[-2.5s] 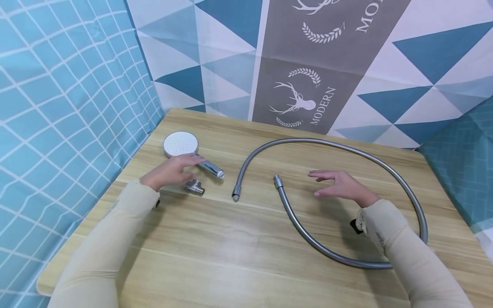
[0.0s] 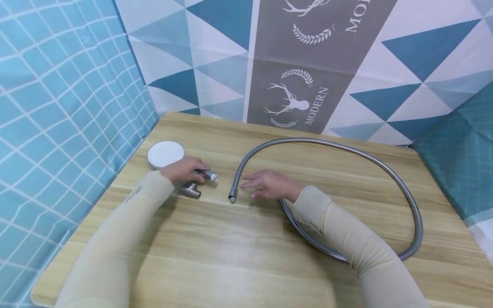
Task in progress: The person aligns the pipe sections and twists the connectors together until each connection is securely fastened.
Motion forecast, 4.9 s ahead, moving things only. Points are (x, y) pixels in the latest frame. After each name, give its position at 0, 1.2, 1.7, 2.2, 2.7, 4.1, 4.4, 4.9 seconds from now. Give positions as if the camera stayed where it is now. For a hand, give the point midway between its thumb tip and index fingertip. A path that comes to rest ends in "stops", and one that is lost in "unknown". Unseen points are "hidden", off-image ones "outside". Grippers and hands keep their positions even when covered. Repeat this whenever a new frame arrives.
white and chrome shower head: (169, 157) (147, 161) (147, 158) (144, 159) (141, 159) (136, 139) (135, 139) (140, 141)
flexible metal shower hose: (406, 189) (406, 189) (407, 189) (407, 189) (411, 191) (418, 192) (418, 192) (424, 193)
left hand: (201, 177) (202, 162) (209, 162) (207, 164) (203, 157) (207, 150) (208, 151) (211, 153)
right hand: (242, 194) (232, 197) (232, 198) (228, 200) (218, 181) (228, 155) (229, 154) (238, 157)

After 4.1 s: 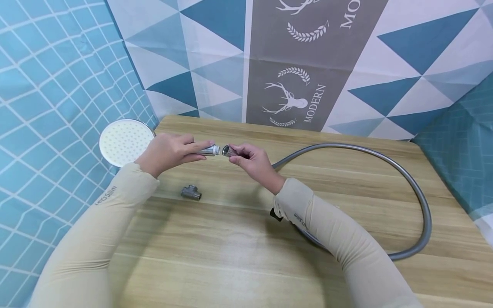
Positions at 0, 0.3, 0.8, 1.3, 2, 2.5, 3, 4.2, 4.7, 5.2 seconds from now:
white and chrome shower head: (132, 143) (131, 144) (135, 145) (145, 150) (154, 154) stops
flexible metal shower hose: (416, 188) (417, 188) (423, 188) (431, 189) (434, 190) (436, 192) (440, 194) stops
left hand: (203, 152) (204, 153) (207, 155) (213, 161) (221, 167) (225, 169) stops
right hand: (225, 156) (226, 155) (235, 158) (246, 163) (240, 170) (241, 174) stops

